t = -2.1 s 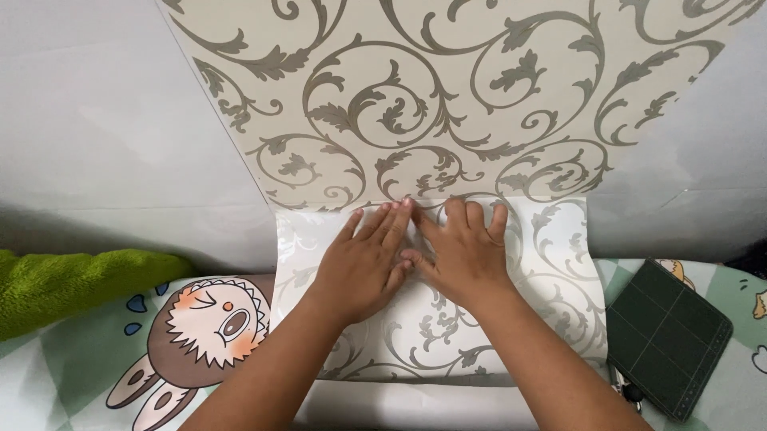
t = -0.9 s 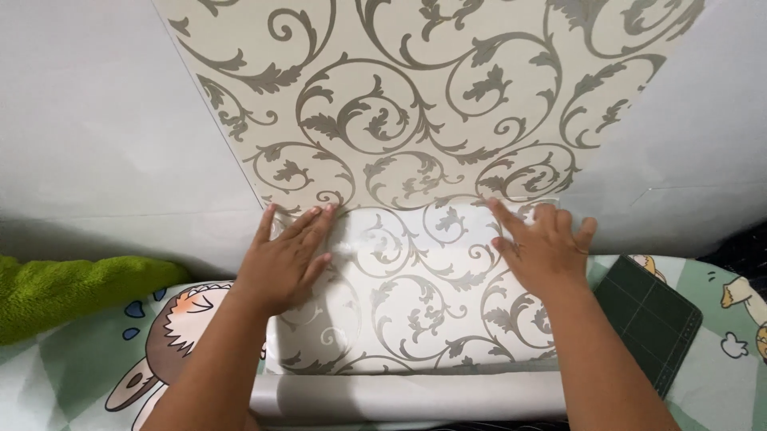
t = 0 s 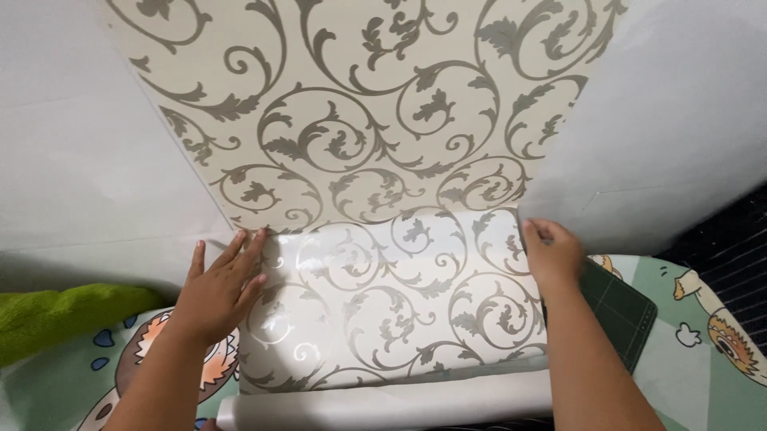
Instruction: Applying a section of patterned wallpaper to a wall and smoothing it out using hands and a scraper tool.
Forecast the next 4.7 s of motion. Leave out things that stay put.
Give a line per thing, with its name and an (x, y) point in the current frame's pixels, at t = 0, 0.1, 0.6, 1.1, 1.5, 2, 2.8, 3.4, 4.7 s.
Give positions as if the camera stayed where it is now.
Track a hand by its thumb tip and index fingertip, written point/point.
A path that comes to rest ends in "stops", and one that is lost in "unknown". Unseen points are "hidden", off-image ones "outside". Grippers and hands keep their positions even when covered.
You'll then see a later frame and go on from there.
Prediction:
dark green gridded scraper mat: (614, 314) (614, 314) (614, 314) (614, 314) (614, 314) (614, 314) (586, 302) (685, 176) (489, 244)
left hand: (264, 276)/(263, 235) (265, 274)/(264, 234) (268, 275)/(264, 231) (271, 276)/(265, 233) (272, 274)/(265, 231) (260, 281)/(255, 240) (238, 325)/(219, 294) (285, 290)/(286, 260) (197, 264)/(190, 260)
right hand: (524, 226)/(530, 224) (516, 218)/(523, 221) (504, 206)/(526, 211) (531, 211)/(541, 206) (500, 206)/(544, 204) (540, 220)/(560, 216) (564, 309)/(589, 314) (644, 253)/(649, 260) (517, 262)/(481, 234)

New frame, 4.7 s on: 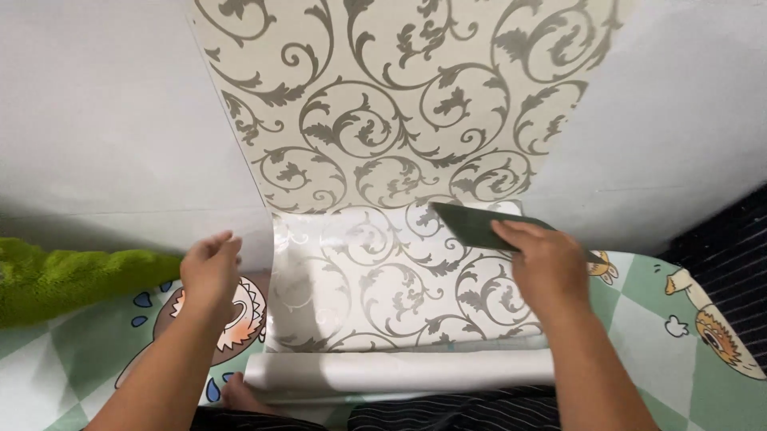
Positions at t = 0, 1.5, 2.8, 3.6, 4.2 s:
dark green gridded scraper mat: (503, 232) (499, 215) (497, 218) (481, 217) (478, 218)
left hand: (237, 241)/(229, 238) (295, 267)/(270, 257) (305, 271)/(273, 263) stops
right hand: (526, 254)/(495, 227) (506, 241)/(492, 222) (507, 242)/(489, 223) (491, 242)/(472, 221) (487, 243)/(469, 224)

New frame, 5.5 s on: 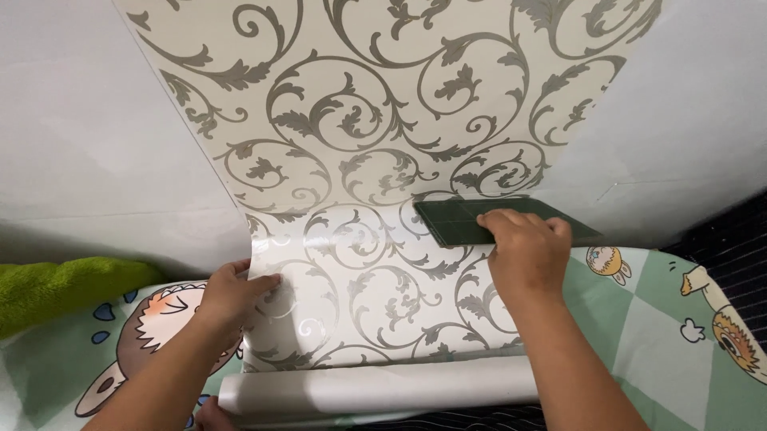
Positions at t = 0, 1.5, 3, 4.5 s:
dark green gridded scraper mat: (496, 220) (427, 225) (381, 231) (317, 227)
right hand: (501, 243)/(481, 220) (420, 247)/(407, 230) (371, 247)/(357, 237) (313, 231)/(305, 239)

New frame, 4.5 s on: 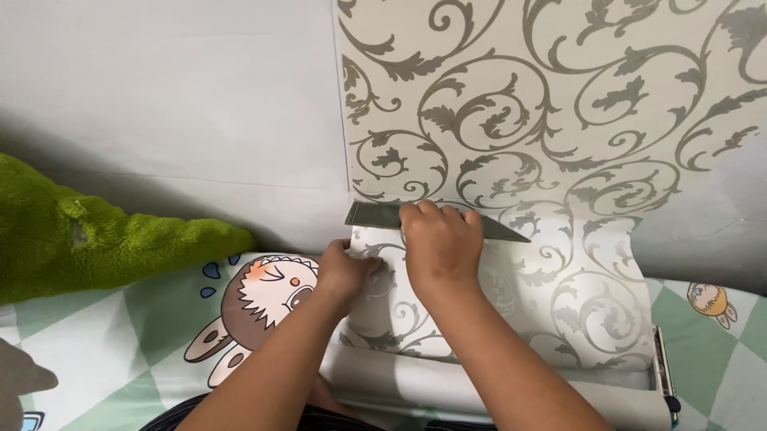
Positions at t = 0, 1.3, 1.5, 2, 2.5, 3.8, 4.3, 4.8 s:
dark green gridded scraper mat: (425, 220) (455, 221) (552, 240) (615, 246) (599, 234) (570, 235) (565, 236) (560, 242)
right hand: (419, 224)/(413, 231) (459, 228)/(437, 227) (570, 252)/(534, 236) (625, 266)/(599, 244) (612, 256)/(588, 234) (575, 255)/(556, 232) (567, 260)/(551, 234) (570, 249)/(545, 243)

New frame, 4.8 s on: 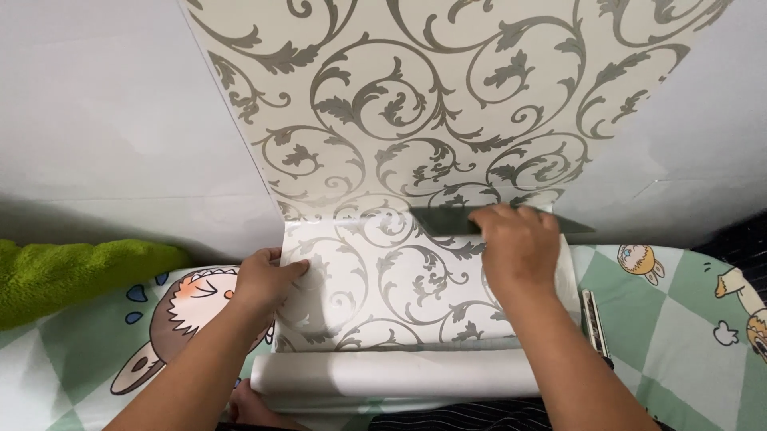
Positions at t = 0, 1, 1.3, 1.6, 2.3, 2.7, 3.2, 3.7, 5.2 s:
dark green gridded scraper mat: (489, 220) (462, 219) (456, 224) (457, 224) (450, 224) (449, 224) (440, 232) (446, 229) (539, 209)
right hand: (499, 225)/(475, 222) (460, 229)/(448, 219) (454, 235)/(443, 226) (450, 234)/(438, 225) (442, 239)/(435, 223) (439, 236)/(433, 225) (431, 255)/(420, 236) (448, 248)/(432, 233) (548, 227)/(523, 214)

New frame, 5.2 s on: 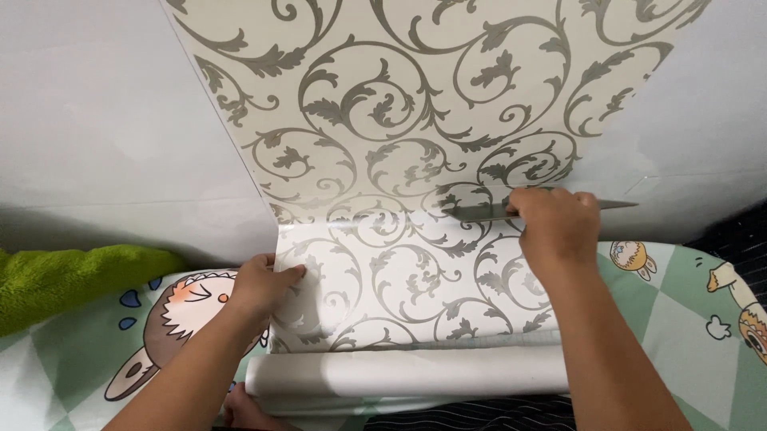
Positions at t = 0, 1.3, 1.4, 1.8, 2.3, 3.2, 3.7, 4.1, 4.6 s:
dark green gridded scraper mat: (527, 208) (498, 210) (528, 204) (540, 210) (496, 213) (459, 217) (448, 217) (425, 213) (392, 219)
right hand: (537, 226)/(512, 213) (514, 218)/(489, 211) (540, 210)/(525, 208) (551, 213)/(535, 214) (508, 211)/(485, 210) (461, 214)/(446, 216) (450, 218)/(436, 215) (430, 201)/(403, 189) (394, 219)/(377, 223)

